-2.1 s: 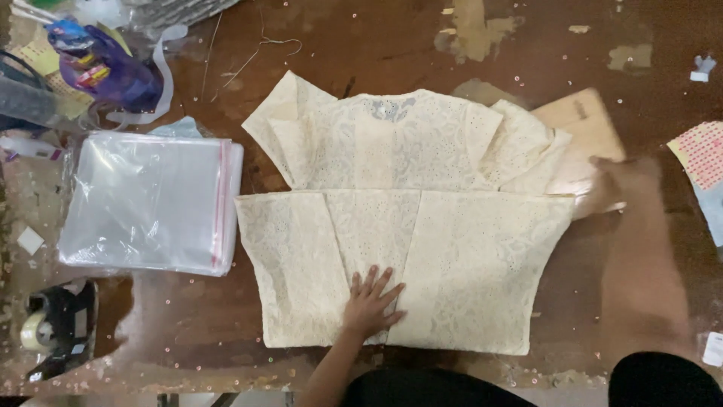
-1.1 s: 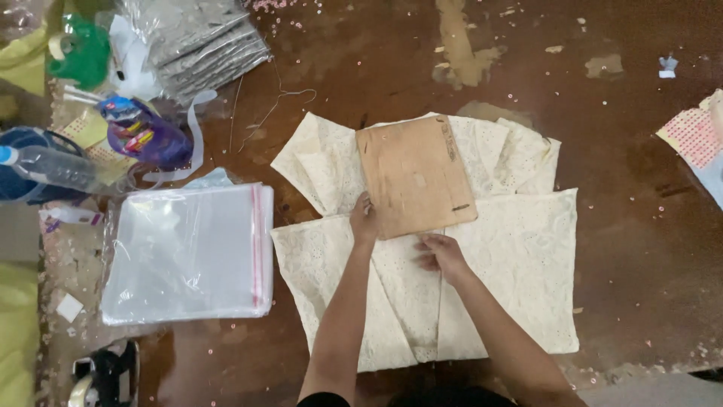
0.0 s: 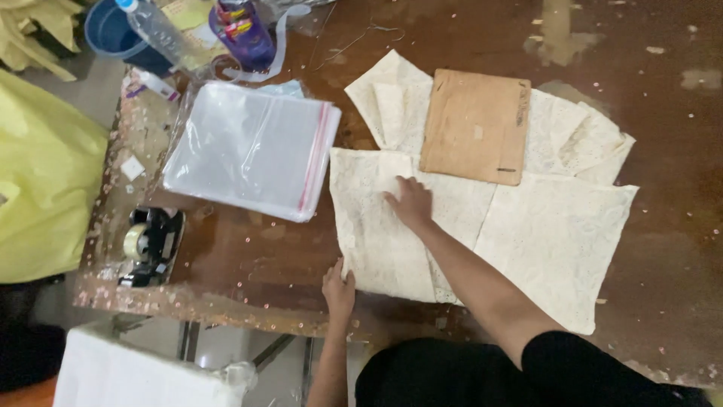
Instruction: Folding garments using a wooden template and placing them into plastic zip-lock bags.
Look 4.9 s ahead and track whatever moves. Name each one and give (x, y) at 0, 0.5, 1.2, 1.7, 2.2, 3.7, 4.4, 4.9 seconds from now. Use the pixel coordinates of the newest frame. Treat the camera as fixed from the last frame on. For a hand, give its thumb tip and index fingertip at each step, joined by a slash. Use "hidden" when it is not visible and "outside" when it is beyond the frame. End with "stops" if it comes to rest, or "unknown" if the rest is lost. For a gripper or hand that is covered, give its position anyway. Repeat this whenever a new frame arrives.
cream lace blouse: (469, 203) (485, 203) (488, 203) (491, 200) (510, 202) (505, 211) (504, 211) (504, 199)
left hand: (350, 272)/(343, 258) (447, 275)/(461, 269) (427, 245)/(420, 242) (393, 255)/(377, 228) (477, 265)/(469, 243) (411, 313)/(419, 303) (453, 320)/(460, 282) (458, 305)/(467, 286)
right hand: (386, 194)/(397, 180) (471, 200)/(476, 186) (455, 177)/(462, 166) (359, 132)/(367, 126) (501, 175)/(512, 162) (466, 310)/(459, 302) (443, 151)/(447, 124) (587, 139)/(595, 132)

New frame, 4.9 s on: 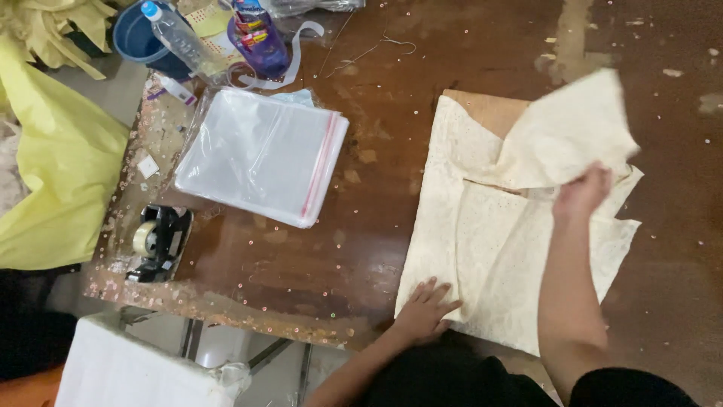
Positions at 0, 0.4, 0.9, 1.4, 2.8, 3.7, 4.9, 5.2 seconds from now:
cream lace blouse: (508, 215) (512, 233) (517, 241) (514, 238) (496, 219) (496, 226) (460, 224) (462, 221)
left hand: (450, 322)/(461, 303) (455, 335)/(465, 312) (466, 340)/(476, 315) (456, 345)/(459, 323) (445, 312)/(451, 307) (525, 300)/(506, 276) (460, 330)/(446, 332) (444, 313)/(444, 316)
right hand: (590, 162)/(598, 155) (641, 219)/(645, 214) (614, 210)/(632, 205) (492, 306)/(486, 297) (450, 225)/(445, 209) (578, 217)/(587, 221) (485, 340)/(483, 315) (479, 340)/(472, 321)

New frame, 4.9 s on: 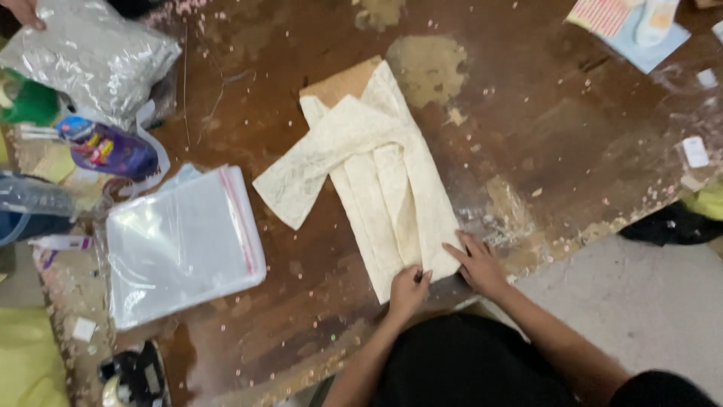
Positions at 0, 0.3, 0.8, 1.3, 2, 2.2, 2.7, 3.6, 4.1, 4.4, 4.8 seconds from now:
cream lace blouse: (382, 187) (382, 183) (388, 188) (363, 181) (368, 173) (369, 179) (375, 196) (375, 196) (370, 200) (363, 176) (337, 142)
left hand: (430, 270)/(421, 280) (411, 266)/(413, 268) (293, 208)/(280, 219) (256, 199)/(234, 190) (411, 125)/(406, 110) (370, 141)/(366, 124) (367, 212)/(359, 195) (340, 198)/(339, 176) (352, 269)/(367, 244) (327, 209)/(333, 201) (300, 171)/(305, 179)
right hand: (459, 265)/(444, 246) (455, 267)/(441, 257) (432, 123)/(448, 109) (355, 166)/(354, 147) (361, 143)/(369, 134) (355, 143)/(365, 134) (409, 159)/(413, 142) (419, 171)/(414, 148) (429, 214)/(406, 203) (400, 169)/(394, 166) (380, 126)/(387, 135)

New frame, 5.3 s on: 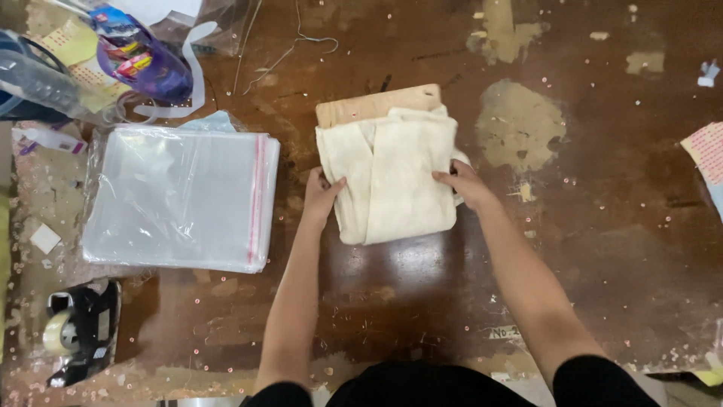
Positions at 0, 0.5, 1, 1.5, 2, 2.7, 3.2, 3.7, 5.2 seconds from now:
cream lace blouse: (393, 177) (406, 271) (414, 274) (412, 269) (413, 276) (405, 273) (400, 269) (399, 272) (349, 259)
wooden template board: (378, 107) (420, 333) (426, 333) (424, 331) (426, 337) (419, 341) (472, 352) (592, 265) (592, 265)
left hand: (342, 178)/(330, 170) (340, 323)/(353, 303) (374, 328)/(367, 314) (373, 320)/(363, 310) (373, 318)/(370, 311) (425, 271)/(436, 255) (409, 267)/(419, 251) (407, 276)/(417, 258) (245, 246)/(229, 227)
right hand: (429, 172)/(439, 172) (474, 280)/(462, 261) (465, 292)/(478, 278) (475, 281)/(478, 270) (496, 268)/(491, 239) (444, 355)/(437, 350) (528, 391)/(519, 386) (519, 275)/(537, 270) (331, 274)/(358, 247)

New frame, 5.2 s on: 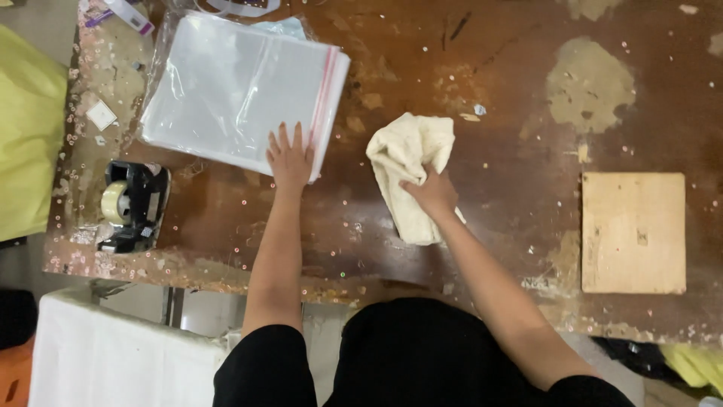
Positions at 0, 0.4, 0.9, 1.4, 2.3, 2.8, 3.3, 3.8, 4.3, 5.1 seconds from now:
cream lace blouse: (413, 175) (409, 175) (568, 269) (599, 280) (535, 319) (519, 269) (547, 260) (520, 222) (500, 220) (626, 242)
clear plastic bag: (246, 96) (245, 92) (448, 173) (463, 169) (488, 210) (498, 210) (502, 207) (483, 208) (467, 205) (506, 204)
left hand: (311, 148)/(298, 126) (324, 147)/(326, 131) (479, 252)/(483, 234) (509, 212)/(514, 197) (519, 269)/(525, 271) (534, 286)/(534, 279) (460, 213)/(445, 198) (430, 224)/(423, 218) (452, 211)/(418, 203) (537, 247)/(553, 217)
right hand: (400, 182)/(425, 165) (401, 184)/(424, 169) (546, 272)/(573, 270) (571, 286)/(590, 281) (498, 305)/(503, 283) (497, 266)/(499, 270) (499, 242)/(513, 233) (483, 224)/(504, 201) (464, 232)/(455, 211) (449, 255)/(457, 233)

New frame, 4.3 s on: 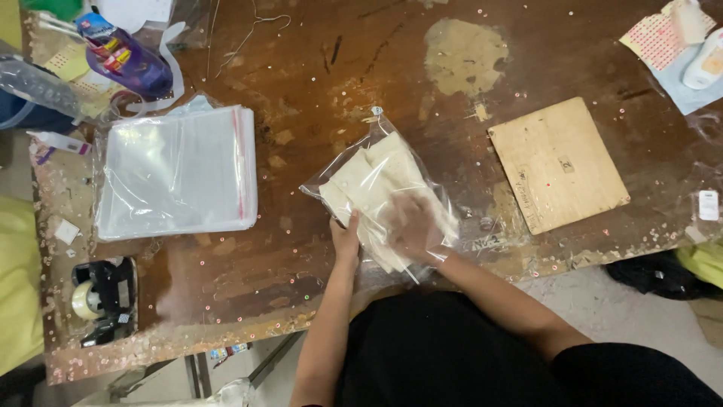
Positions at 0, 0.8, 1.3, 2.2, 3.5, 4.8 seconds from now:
cream lace blouse: (386, 201) (419, 182) (425, 180) stops
clear plastic bag: (384, 198) (416, 185) (423, 185) (417, 196) (412, 180) (406, 185)
left hand: (359, 208)/(337, 212) (431, 213)/(432, 182) (452, 254)/(452, 220) (394, 258)/(399, 242) (378, 258)/(377, 256) (351, 253)/(359, 240)
right hand: (398, 222)/(385, 207) (400, 249)/(402, 226) (453, 252)/(452, 256) (401, 249)/(399, 225) (391, 265)/(386, 256) (495, 247)/(493, 245)

